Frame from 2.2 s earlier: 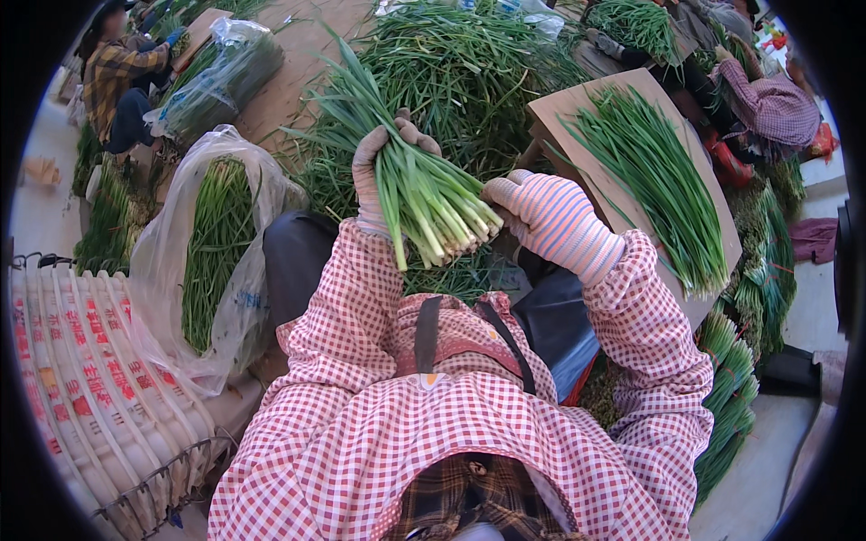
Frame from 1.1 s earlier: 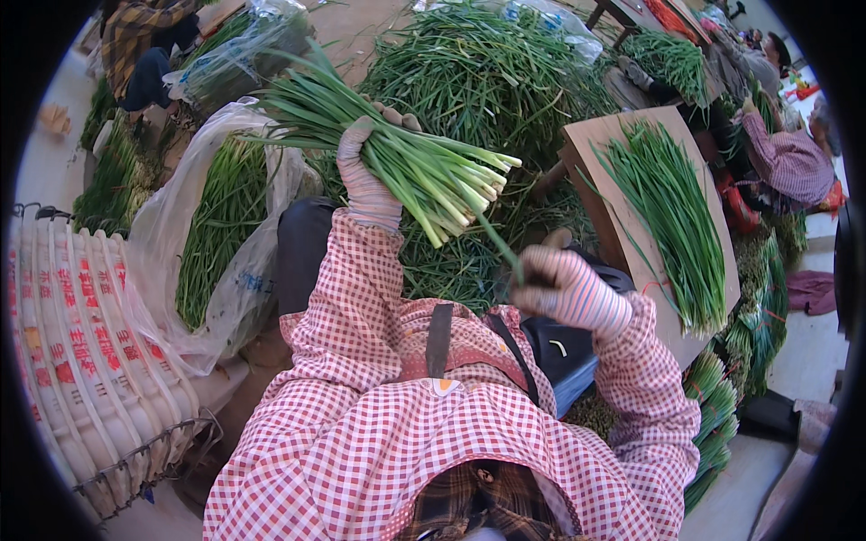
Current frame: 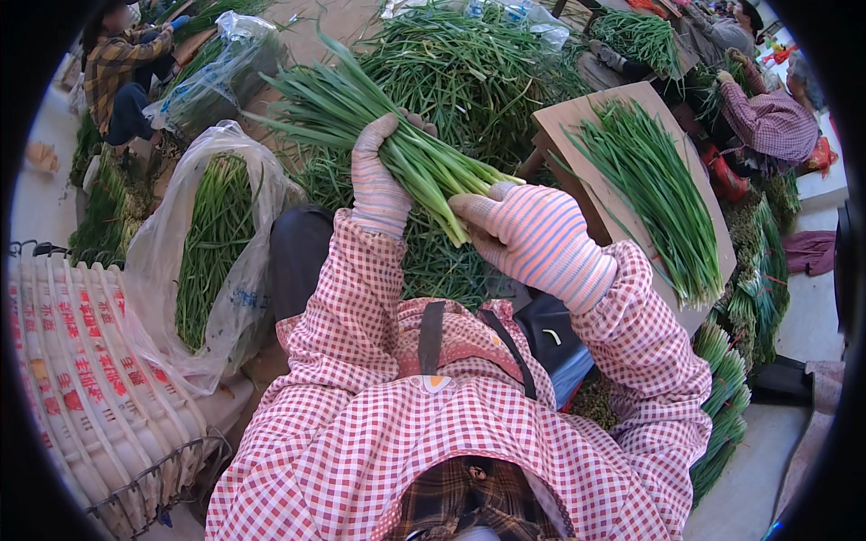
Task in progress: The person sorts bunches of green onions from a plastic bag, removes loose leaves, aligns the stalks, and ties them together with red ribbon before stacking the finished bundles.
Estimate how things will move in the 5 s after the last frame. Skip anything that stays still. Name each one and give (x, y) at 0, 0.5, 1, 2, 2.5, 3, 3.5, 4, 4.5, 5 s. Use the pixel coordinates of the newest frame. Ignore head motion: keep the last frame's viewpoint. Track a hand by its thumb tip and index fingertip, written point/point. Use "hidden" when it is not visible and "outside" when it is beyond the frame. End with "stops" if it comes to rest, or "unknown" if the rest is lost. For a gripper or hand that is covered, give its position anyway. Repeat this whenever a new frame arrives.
small bunch of green onions: (399, 146) (404, 166) (374, 137) (324, 156) (333, 172) (307, 175) (358, 167) (400, 121) (457, 66) (478, 142)
left hand: (388, 118)/(397, 116) (404, 133)/(413, 135) (313, 123)/(346, 69) (286, 149)/(309, 76) (290, 163)/(322, 94) (267, 171)/(294, 103) (338, 159)/(359, 107) (442, 146)/(445, 137) (478, 134)/(489, 127) (455, 172)/(455, 160)
right hand: (477, 228)/(462, 204) (470, 248)/(474, 231) (642, 207)/(606, 136) (535, 217)/(533, 207) (443, 209)/(445, 192) (440, 201)/(430, 193) (447, 225)/(438, 206) (441, 256)/(478, 177) (505, 148)/(517, 89) (583, 161)/(536, 122)

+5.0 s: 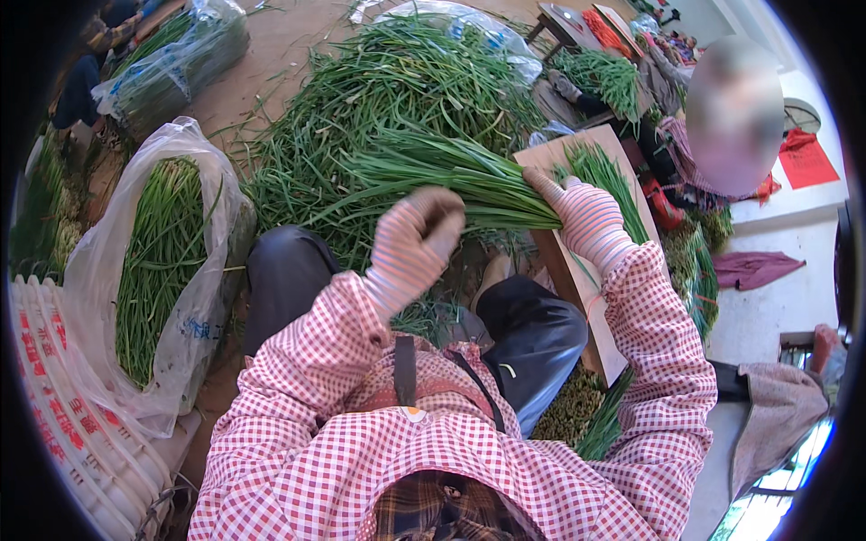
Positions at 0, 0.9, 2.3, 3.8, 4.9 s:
small bunch of green onions: (467, 183) (472, 213) (583, 255) hidden hidden
left hand: (460, 221)/(461, 209) (399, 174)/(394, 164) (574, 199)/(582, 205) (603, 309)/(639, 286) (610, 301)/(638, 290)
right hand: (564, 213)/(528, 172) (580, 245)/(561, 194) (605, 329)/(617, 290) (645, 287)/(642, 287) (656, 283)/(655, 279)

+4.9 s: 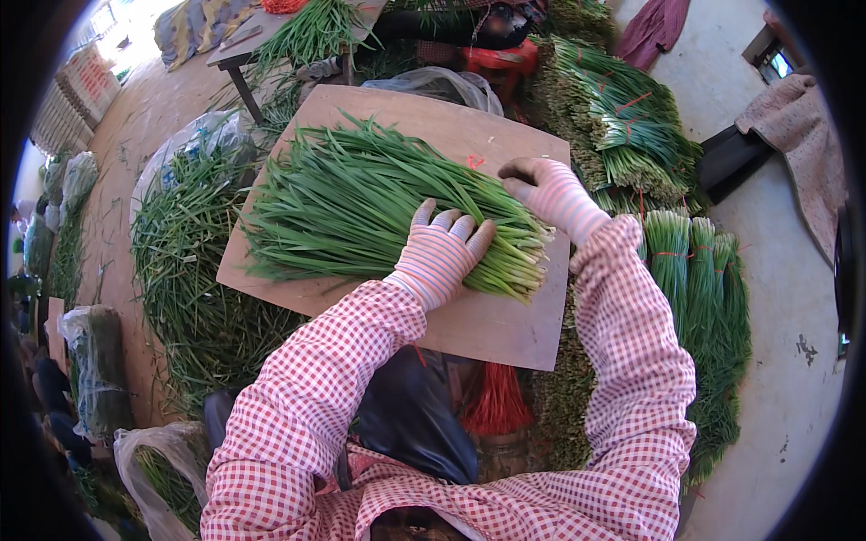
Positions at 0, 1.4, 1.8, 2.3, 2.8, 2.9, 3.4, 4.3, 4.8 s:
right hand: (504, 186)/(503, 177) (445, 140)/(450, 141) (503, 211)/(508, 197) (489, 217)/(492, 205) (492, 201)/(480, 179) (493, 202)/(477, 179) (477, 198)/(479, 191) (478, 198)/(472, 160) (510, 234)/(486, 190)

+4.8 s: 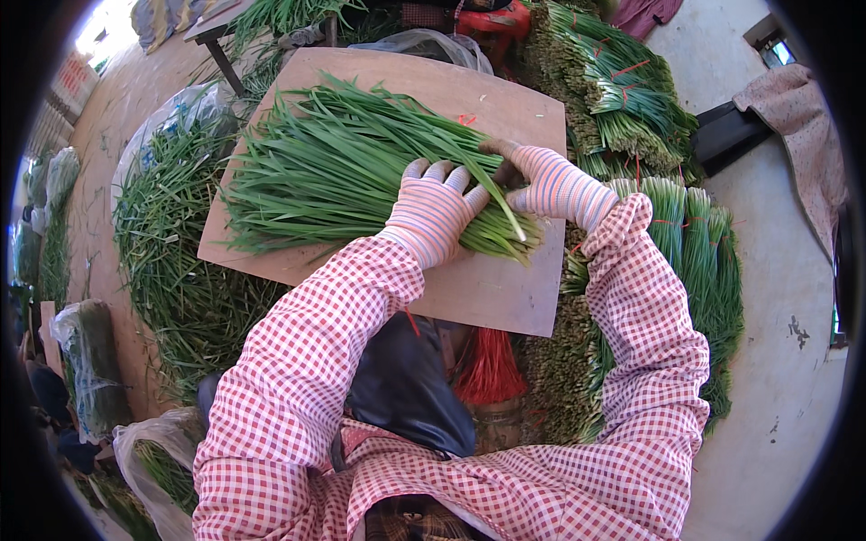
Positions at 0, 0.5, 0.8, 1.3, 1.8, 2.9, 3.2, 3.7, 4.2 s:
right hand: (509, 195)/(482, 149) (659, 111)/(663, 94) (507, 142)/(506, 115) (671, 214)/(679, 207) (505, 184)/(523, 154) (500, 184)/(485, 170) (501, 173)/(498, 161) (566, 167)/(555, 166) (699, 92)/(696, 82)

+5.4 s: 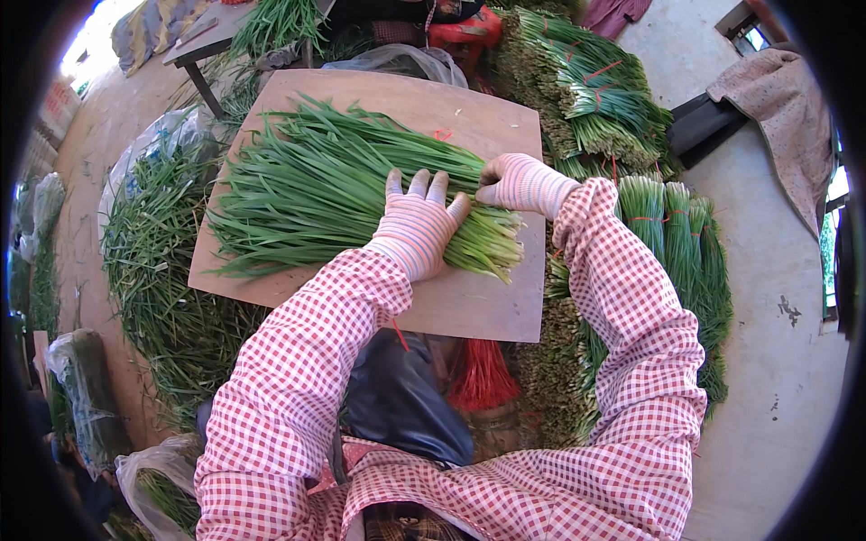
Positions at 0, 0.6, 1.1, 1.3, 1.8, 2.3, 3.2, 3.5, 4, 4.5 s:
left hand: (444, 263)/(459, 195) (443, 264)/(458, 199) (461, 278)/(451, 197) (467, 255)/(468, 210) (451, 182)/(439, 173) (423, 149)/(414, 143) (403, 138)/(395, 136) (358, 158)/(345, 112) (434, 281)/(445, 185) (438, 273)/(439, 175)
right hand: (475, 201)/(485, 193) (471, 217)/(489, 167) (473, 262)/(487, 166) (471, 255)/(490, 165) (465, 270)/(483, 170) (468, 269)/(480, 170) (469, 269)/(473, 172) (477, 267)/(475, 174) (452, 189)/(471, 148) (465, 275)/(461, 184)

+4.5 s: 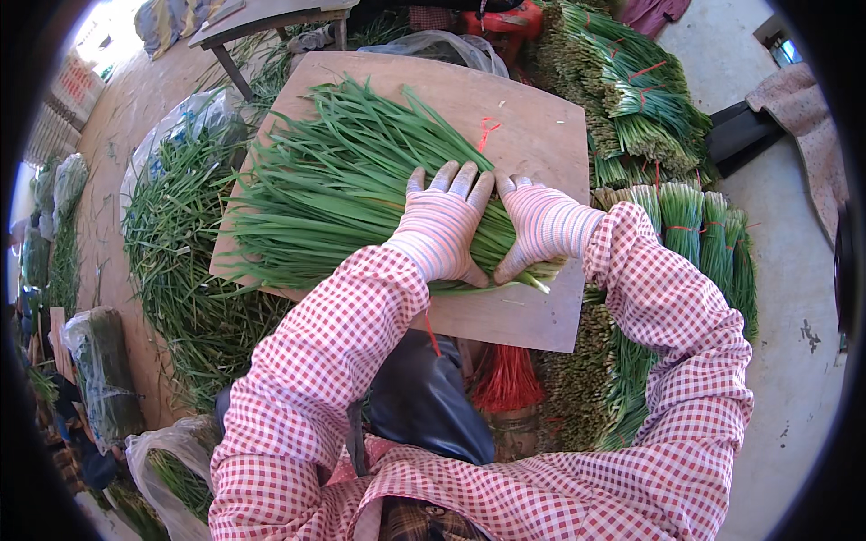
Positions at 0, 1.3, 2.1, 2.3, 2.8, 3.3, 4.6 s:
red ribbon: (432, 331) (432, 331) (471, 155) (472, 164) (467, 176) (473, 218) (477, 314)
left hand: (477, 275)/(484, 170) (483, 235)/(488, 172) (466, 277)/(467, 181) (465, 277)/(466, 182) (469, 274)/(476, 197) (477, 264)/(485, 186) (466, 273)/(478, 180)
right hand: (505, 279)/(505, 181) (500, 272)/(500, 179) (455, 130)/(482, 132) (463, 139)/(478, 140) (464, 193)/(464, 175) (484, 287)/(492, 184) (473, 369)/(471, 361)

